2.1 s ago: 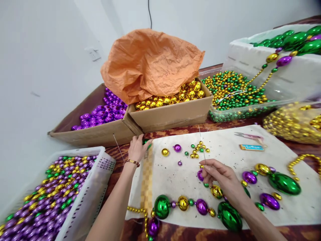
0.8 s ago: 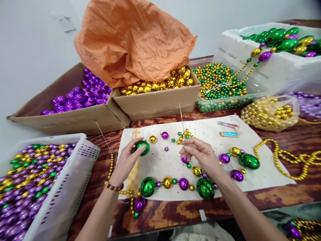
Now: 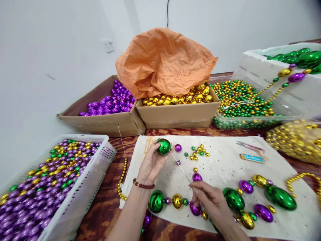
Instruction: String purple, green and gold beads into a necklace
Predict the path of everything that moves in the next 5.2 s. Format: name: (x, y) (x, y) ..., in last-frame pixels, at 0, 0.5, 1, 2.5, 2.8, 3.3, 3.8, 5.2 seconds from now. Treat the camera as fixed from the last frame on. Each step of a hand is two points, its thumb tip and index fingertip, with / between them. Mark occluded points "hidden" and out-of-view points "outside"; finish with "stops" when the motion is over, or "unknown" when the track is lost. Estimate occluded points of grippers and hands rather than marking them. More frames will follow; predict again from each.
purple, green and gold bead necklace: (226, 203) (227, 202) (226, 202) (227, 202) (226, 202) (222, 212) (221, 208) (224, 204)
large green bead: (164, 146) (161, 144) (168, 151) (168, 154) (177, 161) (189, 161) (195, 162) (174, 170)
small purple bead: (179, 163) (179, 163) (179, 163) (179, 163) (179, 163) (179, 163) hidden (158, 152)
long beading needle: (181, 167) (181, 172) (181, 169) (179, 170) (182, 172) (185, 158) (186, 146) (164, 159)
left hand: (160, 143)/(161, 139) (157, 141)/(157, 138) (165, 149)/(165, 142) (163, 152)/(165, 144) (172, 158)/(172, 150) (176, 157)/(179, 151) (181, 162)/(183, 161) (157, 152)/(159, 148)
right hand: (195, 189)/(190, 188) (193, 190)/(188, 190) (190, 184)/(186, 185) (188, 182)/(184, 186) (187, 177)/(183, 179) (195, 171)/(195, 175) (201, 172)/(202, 179) (184, 178)/(184, 184)

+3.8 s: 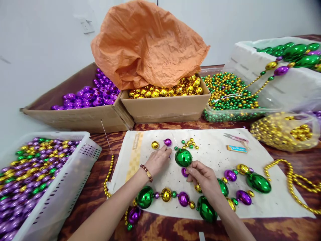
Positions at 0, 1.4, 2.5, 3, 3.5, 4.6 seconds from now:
purple, green and gold bead necklace: (207, 201) (210, 198) (205, 202) (206, 201) (205, 204) (202, 206)
large green bead: (183, 158) (162, 167) (167, 165) (168, 167) (171, 167) (161, 173)
small purple bead: hidden (143, 150) hidden hidden hidden (158, 167)
long beading needle: (175, 141) (152, 156) hidden (174, 120) (181, 110) (170, 127)
left hand: (170, 158)/(172, 156) (143, 150)/(146, 145) (166, 149)/(169, 150) (169, 150)/(172, 152) (169, 154)/(172, 153) (156, 144)/(154, 139)
right hand: (189, 167)/(190, 173) (172, 174)/(172, 180) (163, 136)/(164, 139) (168, 140)/(169, 142) (176, 126)/(176, 128) (168, 147)/(168, 150)

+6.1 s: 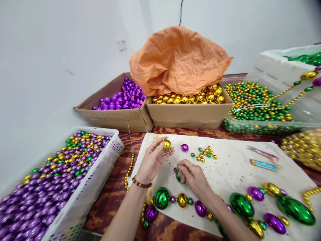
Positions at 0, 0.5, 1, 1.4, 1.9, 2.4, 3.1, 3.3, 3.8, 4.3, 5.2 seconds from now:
purple, green and gold bead necklace: (233, 211) (238, 207) (239, 205) (217, 207) (214, 209) (215, 210) (221, 209) (223, 209) (222, 208) (225, 207) (219, 210)
medium gold bead: (167, 145) (182, 158) (182, 158) (178, 154) (173, 158) (172, 155) (178, 160) (178, 160) (171, 167) (170, 167) hidden
small green bead: (193, 155) (193, 155) (176, 147) (160, 139) (156, 140) (166, 150) (169, 155) (170, 157) (172, 160) (165, 162) hidden
long beading needle: (174, 157) (174, 143) (173, 143) (169, 146) (164, 149) (172, 144) (181, 137) (184, 136) (216, 133) (224, 144) (237, 162)
left hand: (165, 144)/(168, 138) (185, 149)/(188, 146) (193, 152)/(197, 151) (159, 138)/(162, 136) (155, 139)/(157, 136) (166, 147)/(168, 145) (178, 147)/(181, 147) (181, 150)/(183, 151) (173, 155)/(175, 157) (166, 152)/(169, 154) (138, 146)/(134, 140)
right hand: (180, 166)/(178, 171) (184, 168)/(181, 170) (184, 167)/(182, 170) (183, 161)/(180, 163) (181, 164)/(178, 167) (178, 158)/(177, 151) (176, 141)/(177, 146) (180, 136)/(180, 140) (221, 125)/(219, 130) (230, 151)/(230, 154) (176, 152)/(175, 156)

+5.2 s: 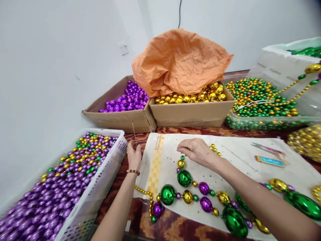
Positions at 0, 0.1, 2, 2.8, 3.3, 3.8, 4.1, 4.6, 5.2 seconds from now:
purple, green and gold bead necklace: (223, 204) (224, 204) (223, 199) (218, 201) (222, 199) (225, 198) (220, 203) (215, 205) (217, 204)
long beading needle: (134, 133) (135, 133) (140, 129) (140, 129) hidden hidden hidden hidden hidden
pink thread snips: (269, 150) (269, 150) (235, 131) hidden hidden hidden (278, 155) stops
left hand: (142, 145)/(138, 139) (141, 145)/(137, 140) (169, 161)/(172, 164) (170, 165)/(173, 169) (168, 163)/(171, 164) (170, 156)/(172, 157) (170, 157)/(172, 160) (168, 158)/(170, 162) (165, 157)/(166, 159)
right hand: (179, 149)/(179, 153) (180, 148)/(179, 152) (241, 136)/(235, 135) (165, 150)/(165, 151) (219, 135)/(216, 134) (249, 145)/(247, 142) (173, 154)/(172, 159) (170, 150)/(170, 153) (166, 150)/(165, 152)

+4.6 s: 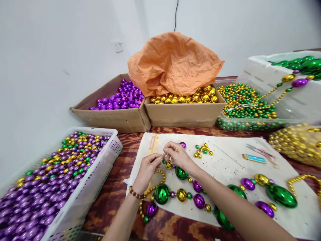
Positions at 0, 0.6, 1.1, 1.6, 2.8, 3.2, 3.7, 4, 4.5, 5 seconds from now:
purple, green and gold bead necklace: (208, 201) (210, 200) (212, 202) (211, 201) (212, 202) (213, 201) (214, 202) (215, 201) (215, 202) (219, 204)
left hand: (163, 157)/(165, 161) (160, 156)/(161, 158) (160, 155)/(160, 160) (160, 159)/(159, 164) (161, 158)/(160, 162) (163, 162)/(163, 164) (162, 159)/(164, 162) (153, 150)/(154, 151) (157, 160)/(159, 156) (158, 158)/(159, 163)
right hand: (165, 149)/(165, 152) (161, 149)/(160, 151) (159, 153)/(159, 155) (165, 161)/(164, 164) (167, 158)/(164, 160) (166, 157)/(162, 160) (162, 163)/(162, 164) (168, 155)/(167, 158) (175, 160)/(171, 161) (177, 162)/(174, 164)

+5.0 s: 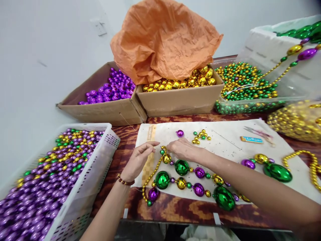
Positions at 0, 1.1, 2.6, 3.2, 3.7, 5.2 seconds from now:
purple, green and gold bead necklace: (216, 185) (202, 197) (183, 198) (187, 179) (189, 176) (190, 173)
left hand: (154, 148)/(155, 153) (121, 112)/(117, 124) (137, 105)/(146, 111) (161, 141)/(160, 147) (165, 134)/(163, 144) (147, 136)/(150, 131)
right hand: (174, 150)/(172, 152) (135, 104)/(141, 121) (167, 128)/(175, 133) (171, 126)/(170, 131) (171, 135)/(166, 135) (180, 139)/(180, 141)

